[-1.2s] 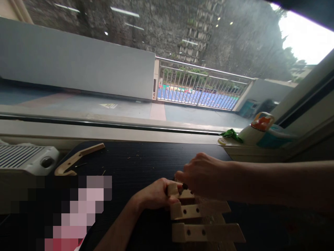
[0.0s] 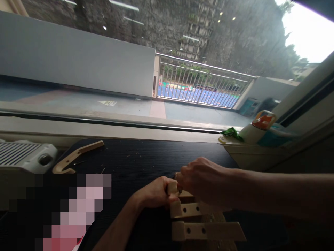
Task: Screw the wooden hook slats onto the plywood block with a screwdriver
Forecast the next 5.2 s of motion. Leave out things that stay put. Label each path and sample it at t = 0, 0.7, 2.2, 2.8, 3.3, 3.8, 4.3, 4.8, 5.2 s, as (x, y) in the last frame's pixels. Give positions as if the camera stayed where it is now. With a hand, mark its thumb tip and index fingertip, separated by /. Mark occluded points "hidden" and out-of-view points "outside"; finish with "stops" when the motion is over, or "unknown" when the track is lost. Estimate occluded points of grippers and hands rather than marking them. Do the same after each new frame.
small black-handled screwdriver: (188, 181) (192, 179) (183, 187) (182, 184) (182, 181) (190, 175) (190, 171) stops
plywood block with wooden hook slats: (202, 218) (202, 215) (202, 215) (204, 205) (203, 204) (206, 201) (207, 193) stops
left hand: (177, 202)/(177, 201) (180, 203)/(187, 189) (179, 202)/(178, 198) (181, 191)/(172, 192) (180, 191)/(176, 192) (184, 188)/(183, 185) (188, 182)/(182, 180) stops
right hand: (190, 186)/(190, 188) (196, 174)/(202, 179) (189, 183)/(190, 187) (190, 178)/(191, 181) (192, 178)/(190, 179) (195, 173)/(195, 174) (192, 168)/(192, 166) (193, 171)/(195, 174) (191, 171)/(190, 169)

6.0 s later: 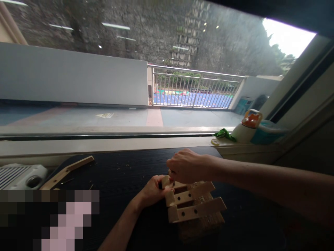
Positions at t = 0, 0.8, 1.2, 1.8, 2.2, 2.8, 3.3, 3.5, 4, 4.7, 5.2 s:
small black-handled screwdriver: (173, 175) (174, 176) (174, 176) (174, 178) (174, 179) (174, 181) (191, 169) (191, 171) (189, 174) (187, 171) (186, 175)
left hand: (176, 191)/(169, 191) (175, 191)/(175, 187) (175, 191)/(171, 191) (174, 191)/(169, 191) (174, 191)/(167, 192) (174, 191)/(171, 191) (174, 190)/(176, 181) stops
right hand: (173, 174)/(178, 173) (173, 171)/(179, 170) (177, 173)/(178, 175) (178, 176)/(177, 178) (166, 172)/(173, 171) (172, 173)/(177, 173) (191, 163)/(196, 166) (193, 166)/(197, 169) (191, 173)/(193, 176) (188, 167)/(189, 166) (184, 166)/(190, 170)

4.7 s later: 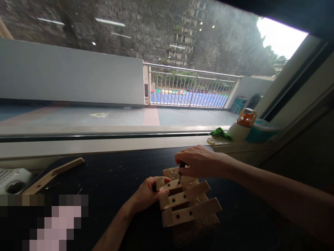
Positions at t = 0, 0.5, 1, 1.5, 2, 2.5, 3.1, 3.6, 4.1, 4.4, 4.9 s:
small black-handled screwdriver: (181, 172) (180, 176) (181, 177) (185, 174) (183, 174) (169, 179) (169, 179) (168, 180) stops
left hand: (169, 192)/(170, 182) (167, 193)/(170, 183) (168, 192)/(171, 182) (168, 192)/(170, 181) (168, 192)/(170, 182) (168, 191)/(168, 191) (169, 192)/(170, 189) (168, 192)/(167, 191) (169, 193)/(170, 190) stops
right hand: (181, 167)/(183, 166) (178, 167)/(184, 171) (183, 173)/(185, 176) (192, 174)/(186, 172) (181, 168)/(186, 169) (166, 173)/(173, 174) (168, 174)/(173, 176) (165, 174)/(168, 175) (169, 175)/(170, 177) (164, 173)/(172, 174) (169, 175)/(173, 179)

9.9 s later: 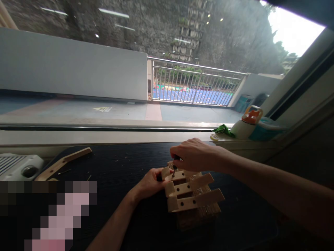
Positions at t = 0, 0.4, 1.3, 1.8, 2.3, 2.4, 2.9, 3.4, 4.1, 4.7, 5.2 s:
small black-handled screwdriver: (175, 167) (176, 166) (189, 164) (186, 164) (185, 167) (184, 167) (185, 165) (186, 166) (186, 167) (186, 169) (185, 171)
right hand: (174, 161)/(179, 162) (174, 162)/(180, 162) (188, 161)/(191, 161) (183, 157)/(188, 158) (189, 162)/(189, 167) (186, 161)/(188, 166) (189, 161)/(188, 162) (187, 161)/(189, 166) (189, 167)/(189, 170) (189, 172)/(191, 174) (189, 171)/(189, 170)

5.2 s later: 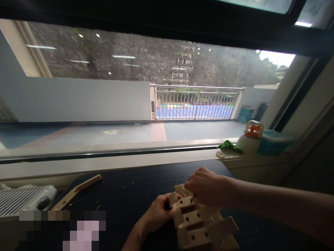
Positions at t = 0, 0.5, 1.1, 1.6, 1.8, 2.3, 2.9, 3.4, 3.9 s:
right hand: (197, 196)/(196, 195) (195, 192)/(195, 192) (196, 189)/(196, 194) (196, 189)/(194, 185) (198, 191)/(196, 192) (193, 185)/(199, 184) (193, 188)/(195, 191) (199, 190)/(195, 192) (192, 187)/(196, 186)

